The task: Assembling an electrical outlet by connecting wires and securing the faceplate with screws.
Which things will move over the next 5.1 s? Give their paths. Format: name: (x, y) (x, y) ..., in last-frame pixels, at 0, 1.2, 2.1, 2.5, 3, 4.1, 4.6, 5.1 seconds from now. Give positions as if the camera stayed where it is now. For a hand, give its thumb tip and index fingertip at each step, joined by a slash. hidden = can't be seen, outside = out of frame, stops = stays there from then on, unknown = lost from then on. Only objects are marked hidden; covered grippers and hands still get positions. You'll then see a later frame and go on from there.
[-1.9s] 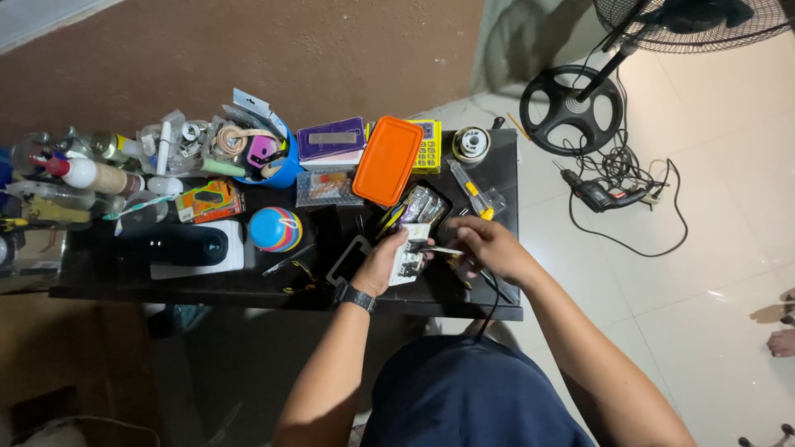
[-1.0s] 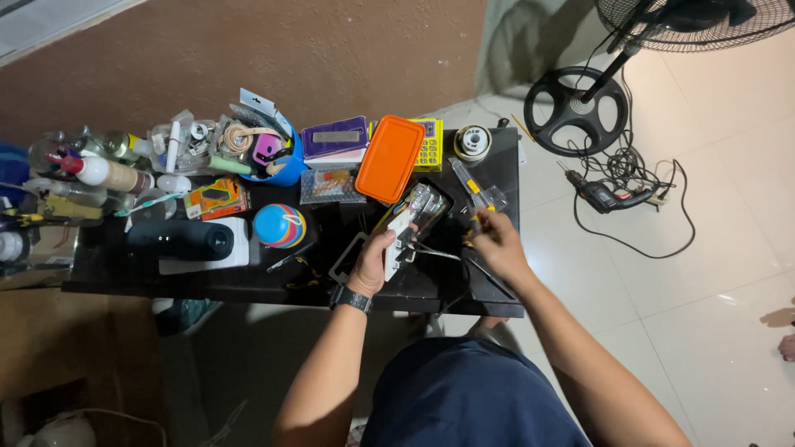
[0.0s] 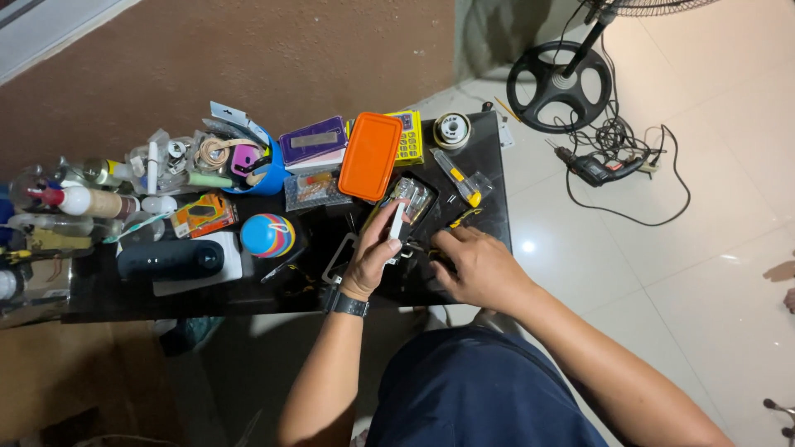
white electrical outlet with attached cable: (397, 236) (394, 239) (407, 236) (395, 254) (389, 255) (388, 245) (406, 237) (407, 260)
pliers with yellow and black handles: (432, 255) (422, 256) (433, 252) (464, 226) hidden hidden (460, 259) (460, 259)
left hand: (401, 245)/(409, 199) (385, 223)/(412, 216) (406, 216)/(424, 215) (400, 224)/(407, 217) (405, 254)/(386, 211) (405, 259)/(405, 211) (421, 255)/(417, 210) (422, 271)/(432, 235)
right hand: (437, 266)/(442, 250) (428, 273)/(423, 257) (436, 265)/(439, 249) (472, 234)/(464, 215) (456, 262)/(451, 245) (410, 240)/(408, 237) (425, 245)/(425, 243) (430, 240)/(441, 239)

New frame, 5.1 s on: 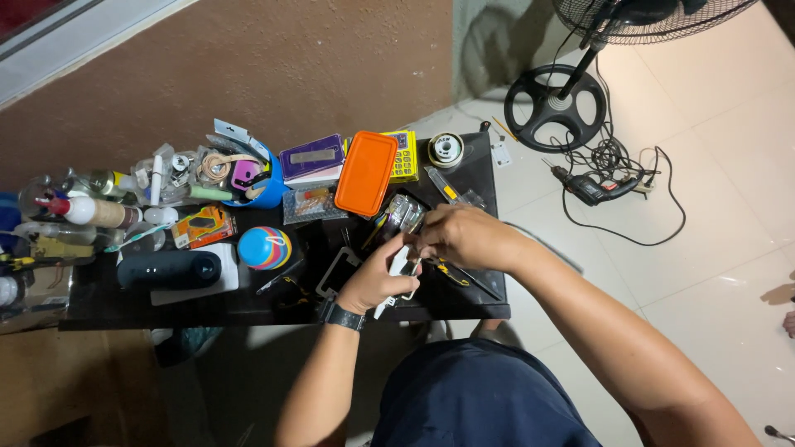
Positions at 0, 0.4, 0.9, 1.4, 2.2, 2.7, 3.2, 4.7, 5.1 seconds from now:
white electrical outlet with attached cable: (400, 273) (399, 282) (403, 297) (411, 296) (437, 299) (453, 300) (478, 301) (632, 211) (616, 188)
left hand: (415, 284)/(425, 249) (402, 253)/(420, 246) (424, 279)/(428, 269) (419, 274)/(429, 263) (452, 279)/(456, 275) (449, 262)/(455, 246) (460, 273)/(468, 252) (618, 204)/(603, 193) (599, 164)/(597, 167)
right hand: (423, 254)/(434, 254) (424, 255)/(433, 252) (420, 265)/(427, 257) (435, 250)/(428, 242) (439, 247)/(453, 207) (459, 217)/(456, 215) (458, 222)/(470, 223) (626, 176)/(612, 179) (623, 174)/(605, 177)

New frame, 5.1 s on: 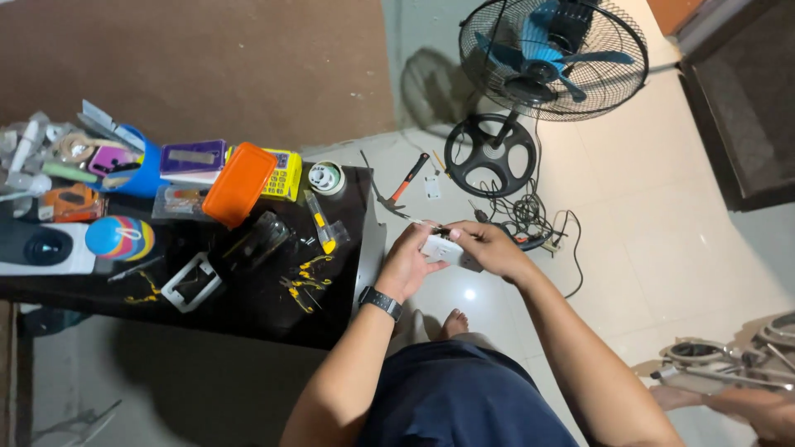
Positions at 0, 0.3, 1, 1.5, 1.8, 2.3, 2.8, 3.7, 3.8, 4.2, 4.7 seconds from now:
white electrical outlet with attached cable: (447, 245) (448, 241) (451, 248) (454, 256) (457, 256) (448, 253) (444, 251) (444, 248) (442, 247) (411, 258) (409, 260)
left hand: (430, 219)/(436, 221) (421, 219)/(430, 221) (387, 212)/(394, 206) (385, 208)/(394, 207) (383, 208)/(395, 206) (422, 232)/(421, 229) (417, 235)/(420, 235) (410, 228)/(421, 225) (412, 230)/(421, 219) (387, 228)/(397, 213) (385, 228)/(393, 215)
right hand: (454, 233)/(445, 232) (448, 242)/(443, 225) (456, 236)/(450, 229) (465, 245)/(457, 237) (451, 278)/(453, 243) (438, 279)/(449, 229) (434, 277)/(447, 226) (435, 270)/(447, 227) (433, 264)/(445, 228) (435, 260)/(427, 242) (428, 272)/(427, 253)

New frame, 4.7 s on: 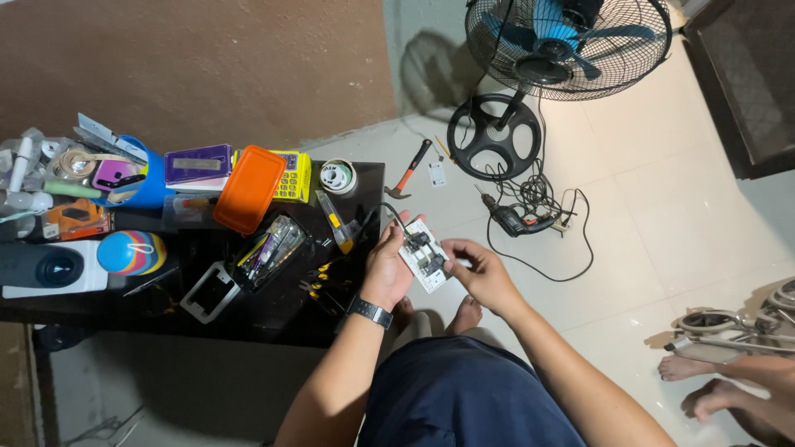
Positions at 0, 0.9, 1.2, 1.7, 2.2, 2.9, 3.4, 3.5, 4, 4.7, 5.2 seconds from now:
white electrical outlet with attached cable: (424, 255) (387, 247) (382, 249) (382, 249) (376, 252) (375, 246) (383, 242) (384, 243) (385, 247) (371, 239) (375, 240)
left hand: (396, 225)/(402, 210) (408, 260)/(365, 227) (403, 265)/(359, 231) (407, 267)/(357, 230) (389, 272)/(342, 236) (395, 268)/(360, 231) (401, 266)/(361, 229) (399, 266)/(361, 228) (399, 272)/(364, 231) (386, 252)/(354, 226) (365, 241)/(359, 231)
right hand: (446, 265)/(443, 246) (418, 272)/(409, 244) (414, 278)/(402, 252) (412, 282)/(397, 255) (403, 281)/(389, 259) (400, 263)/(389, 240) (404, 255)/(393, 240) (403, 254)/(392, 239) (406, 247)/(392, 223) (393, 257)/(382, 227) (388, 268)/(385, 227)

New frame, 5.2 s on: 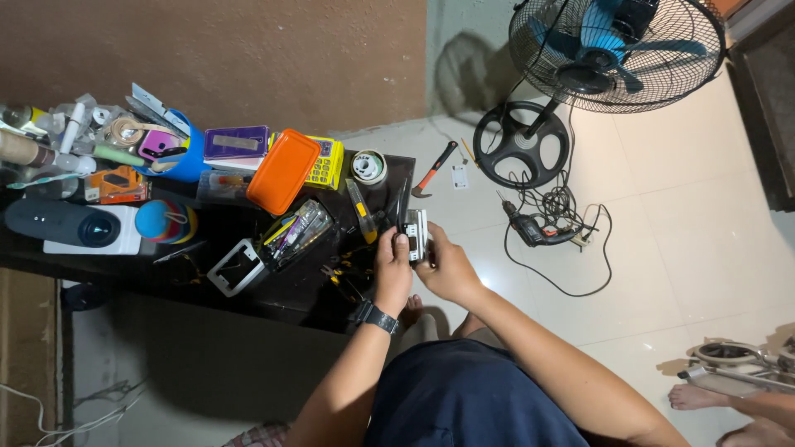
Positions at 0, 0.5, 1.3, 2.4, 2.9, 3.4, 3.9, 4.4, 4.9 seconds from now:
white electrical outlet with attached cable: (412, 236) (411, 241) (392, 221) (384, 225) (370, 228) (367, 233) (364, 241) (365, 244) (359, 252)
white outlet faceplate: (424, 235) (421, 241) (398, 216) (390, 218) (376, 223) (373, 224) (371, 238) (374, 238) (381, 235)
left hand: (402, 235)/(396, 225) (397, 235)/(392, 224) (395, 214)/(386, 212) (376, 211)/(379, 208) (363, 213)/(365, 216) (357, 216)/(357, 213) (353, 230)/(357, 224) (363, 234)/(357, 220) (342, 238)/(351, 230)
right hand: (423, 264)/(424, 224) (420, 273)/(418, 217) (422, 257)/(413, 217) (415, 244)/(403, 218) (399, 252)/(388, 226) (397, 246)/(386, 226) (397, 257)/(381, 229) (375, 267)/(384, 229) (383, 263)/(387, 232)

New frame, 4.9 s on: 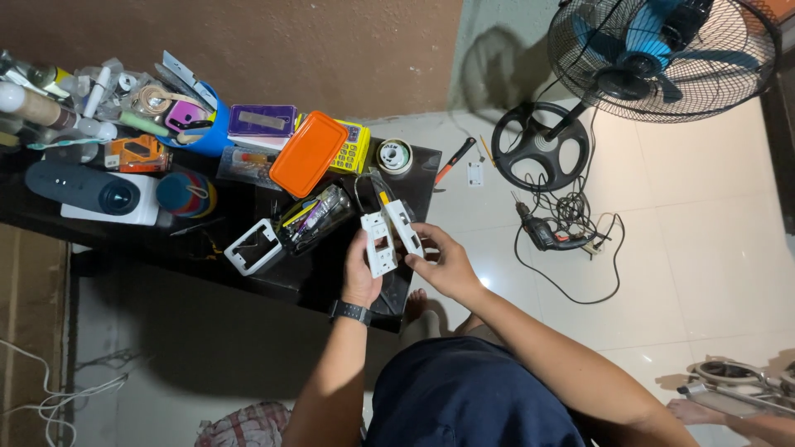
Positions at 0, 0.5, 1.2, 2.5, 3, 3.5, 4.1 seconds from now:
white electrical outlet with attached cable: (379, 243) (372, 246) (336, 243) (310, 277) (322, 278) (336, 277) (346, 264)
white outlet faceplate: (405, 228) (417, 228) (427, 221) (340, 267) (351, 257) (324, 246) (367, 254)
left hand: (364, 228)/(372, 220) (343, 222)/(378, 223) (303, 223)/(339, 213) (280, 258)/(311, 247) (298, 257)/(324, 253) (323, 254)/(340, 251) (319, 240)/(351, 239)
right hand: (405, 258)/(410, 226) (441, 234)/(424, 221) (453, 227)/(441, 225) (363, 274)/(362, 266) (377, 261)/(375, 260) (360, 258)/(359, 254) (390, 255)/(394, 252)

